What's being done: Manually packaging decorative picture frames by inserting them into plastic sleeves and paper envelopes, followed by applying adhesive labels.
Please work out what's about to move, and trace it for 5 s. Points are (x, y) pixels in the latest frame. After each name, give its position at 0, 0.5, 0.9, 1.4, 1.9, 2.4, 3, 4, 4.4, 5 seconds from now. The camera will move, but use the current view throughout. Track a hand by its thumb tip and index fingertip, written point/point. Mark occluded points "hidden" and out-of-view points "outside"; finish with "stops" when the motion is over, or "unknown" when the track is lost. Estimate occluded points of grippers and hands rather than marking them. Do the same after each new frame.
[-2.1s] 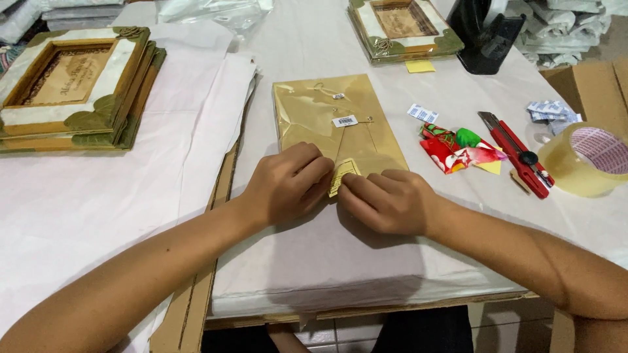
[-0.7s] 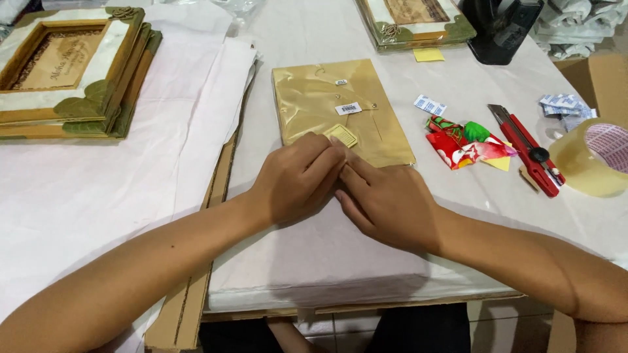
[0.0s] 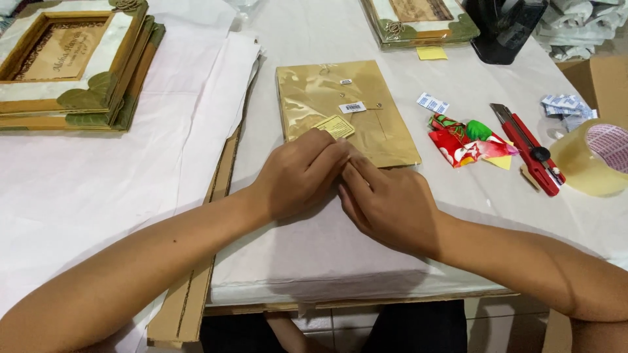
picture frame in clear plastic sleeve: (343, 116) (344, 113) (344, 106) (348, 95) (369, 42) (391, 63) (358, 39) (339, 42) (337, 43) (343, 46)
yellow printed hang tag: (335, 127) (332, 121) (333, 115) (337, 96) (373, 38) (384, 67) (372, 70) (351, 78) (343, 109) (343, 112)
left hand: (342, 154)/(345, 150) (354, 163)/(354, 159) (346, 154)/(346, 144) (284, 99)/(292, 93) (278, 93)/(286, 88) (286, 96)/(288, 82) (287, 96)/(286, 87) (283, 88)/(276, 83) (277, 86)/(275, 79) (272, 91)/(272, 82)
right hand: (340, 186)/(348, 171) (343, 187)/(359, 187) (342, 176)/(352, 167) (353, 154)/(353, 125) (436, 47)/(420, 20) outside outside outside outside unknown

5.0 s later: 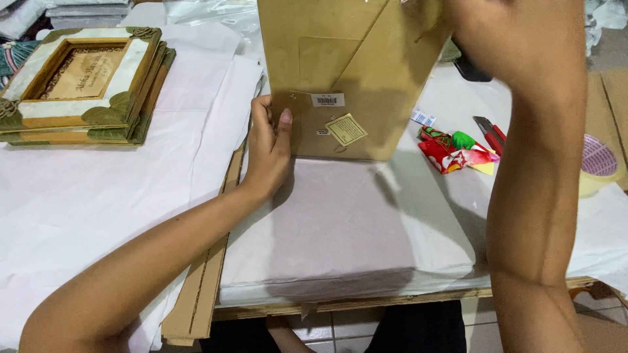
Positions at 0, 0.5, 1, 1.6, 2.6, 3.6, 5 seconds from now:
picture frame in clear plastic sleeve: (345, 74) (340, 85) (357, 101) (364, 134) (360, 157) (367, 145) (361, 109)
yellow printed hang tag: (346, 129) (343, 128) (338, 148) (342, 167) (338, 180) (347, 176) (361, 163)
white and blue silica gel packet: (423, 118) (423, 118) (425, 82) (427, 34) (399, 82) (372, 76) (344, 90)
left hand: (283, 112)/(283, 104) (279, 108)/(280, 105) (283, 109)/(287, 108) (302, 124)/(312, 114) (306, 132)/(319, 132) (307, 128)/(315, 128) (302, 125)/(303, 111)

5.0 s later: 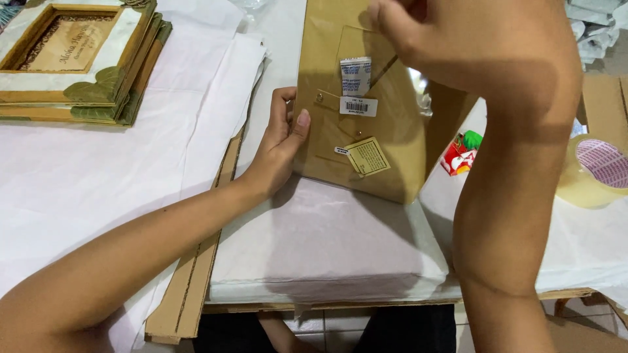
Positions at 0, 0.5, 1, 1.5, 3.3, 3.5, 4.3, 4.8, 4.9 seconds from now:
picture frame in clear plastic sleeve: (371, 98) (371, 99) (371, 101) (370, 102) (374, 102) (374, 104) (371, 105) (370, 121) (371, 125)
yellow printed hang tag: (367, 157) (369, 158) (368, 163) (367, 163) (371, 167) (371, 168) (369, 167) (368, 175) (368, 178)
white and blue silica gel packet: (355, 76) (355, 79) (346, 89) (346, 87) (342, 98) (343, 98) (340, 92) (343, 100) (343, 104)
left hand: (306, 113)/(308, 97) (308, 114)/(311, 98) (309, 112)/(316, 97) (321, 120)/(320, 91) (348, 156)/(318, 108) (348, 158)/(313, 100) (346, 150)/(327, 105) (341, 139)/(333, 112) (327, 120)/(334, 118)
right hand: (381, 10)/(429, 47) (384, 41)/(382, 64) (379, 21)/(361, 32) (369, 19)/(407, 45) (367, 9)/(371, 57) (370, 7)/(371, 61) (371, 2)/(408, 12) (366, 31)/(381, 33) (365, 33)/(383, 31)

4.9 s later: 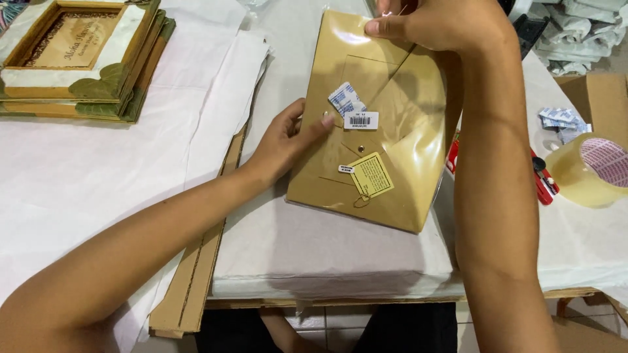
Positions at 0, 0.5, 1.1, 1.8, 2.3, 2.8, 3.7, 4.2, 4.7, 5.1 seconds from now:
picture frame in clear plastic sleeve: (375, 122) (371, 138) (367, 153) (357, 155) (361, 144) (357, 177) (360, 194) stops
yellow printed hang tag: (371, 176) (366, 184) (362, 190) (361, 182) (366, 178) (371, 216) (373, 237) stops
white and blue silica gel packet: (346, 100) (344, 111) (345, 120) (340, 121) (341, 115) (323, 158) (325, 176) stops
left hand: (330, 115)/(337, 114) (312, 104)/(311, 130) (318, 111)/(318, 135) (317, 113)/(315, 126) (313, 111)/(316, 119) (308, 93)/(310, 108) (317, 110)/(319, 120) (319, 109)/(318, 118) (321, 108)/(320, 115) (322, 104)/(326, 112)
right hand: (369, 28)/(387, 25) (377, 43)/(369, 38) (376, 70)/(374, 66) (400, 39)/(400, 36) (407, 77)/(411, 77) (379, 91)/(384, 98) (389, 104)/(387, 107) (386, 103)/(385, 107) (386, 102)/(385, 110) (380, 104)/(381, 108)

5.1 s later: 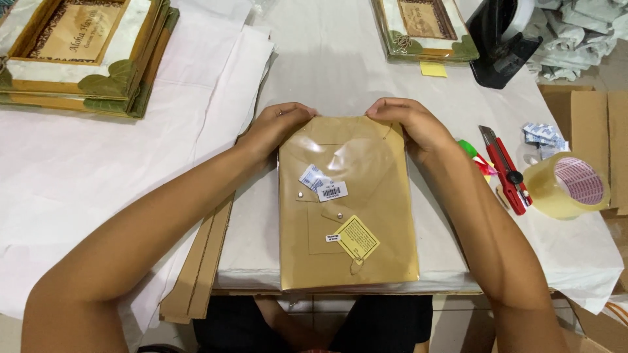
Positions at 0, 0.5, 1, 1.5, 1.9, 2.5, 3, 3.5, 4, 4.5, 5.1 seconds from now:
picture frame in clear plastic sleeve: (346, 199) (346, 205) (347, 207) (345, 209) (344, 210) (344, 216) (342, 221) (338, 222) (336, 220) stops
yellow printed hang tag: (357, 238) (357, 245) (358, 247) (357, 249) (356, 248) (358, 251) (354, 259) (349, 260) (347, 257) stops
white and blue silica gel packet: (314, 178) (314, 186) (314, 187) (312, 189) (312, 188) (315, 192) (311, 198) (308, 200) stops
left hand: (315, 111)/(318, 117) (317, 121)/(321, 126) (319, 122)/(323, 124) (319, 125)/(328, 130) (323, 124)/(324, 128) (328, 128)/(325, 140) (327, 130)/(328, 145) (324, 133)/(326, 143) stops
right hand: (370, 113)/(370, 116) (370, 117)/(369, 118) (365, 121)/(366, 120) (362, 123)/(363, 122) (362, 122)/(361, 122) (555, 24)/(547, 24) (547, 19)/(545, 17) (532, 29)/(549, 22) (552, 25)/(555, 24) (548, 31)/(548, 29) (548, 37)/(553, 34)

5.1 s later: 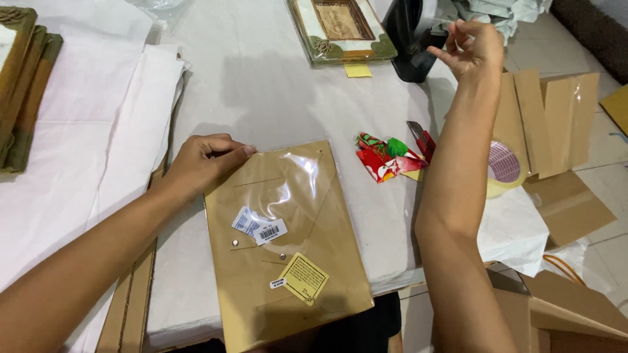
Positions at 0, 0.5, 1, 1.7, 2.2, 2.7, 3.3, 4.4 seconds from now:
picture frame in clear plastic sleeve: (285, 240) (286, 236) (284, 236) (284, 235) (285, 237) (290, 239) (290, 241) (286, 262)
yellow printed hang tag: (303, 277) (305, 270) (302, 271) (301, 270) (302, 273) (306, 274) (306, 277) (290, 320)
white and blue silica gel packet: (248, 222) (251, 216) (249, 216) (249, 215) (249, 217) (252, 220) (252, 221) (247, 262)
piece of clear tape: hidden hidden hidden hidden (438, 38) (438, 39) (427, 14) (288, 175)
left hand: (254, 147)/(259, 157) (254, 143)/(260, 154) (252, 144)/(258, 153) (252, 143)/(258, 152) (253, 145)/(259, 154) (256, 147)/(261, 158) (254, 150)/(259, 159) (270, 176)/(275, 171)
right hand: (460, 25)/(464, 22) (454, 41)/(454, 39) (451, 46)/(449, 42) (432, 39)/(437, 48) (431, 40)/(438, 48) (432, 44)/(441, 52) (427, 6)/(437, 6) (295, 174)/(281, 143)

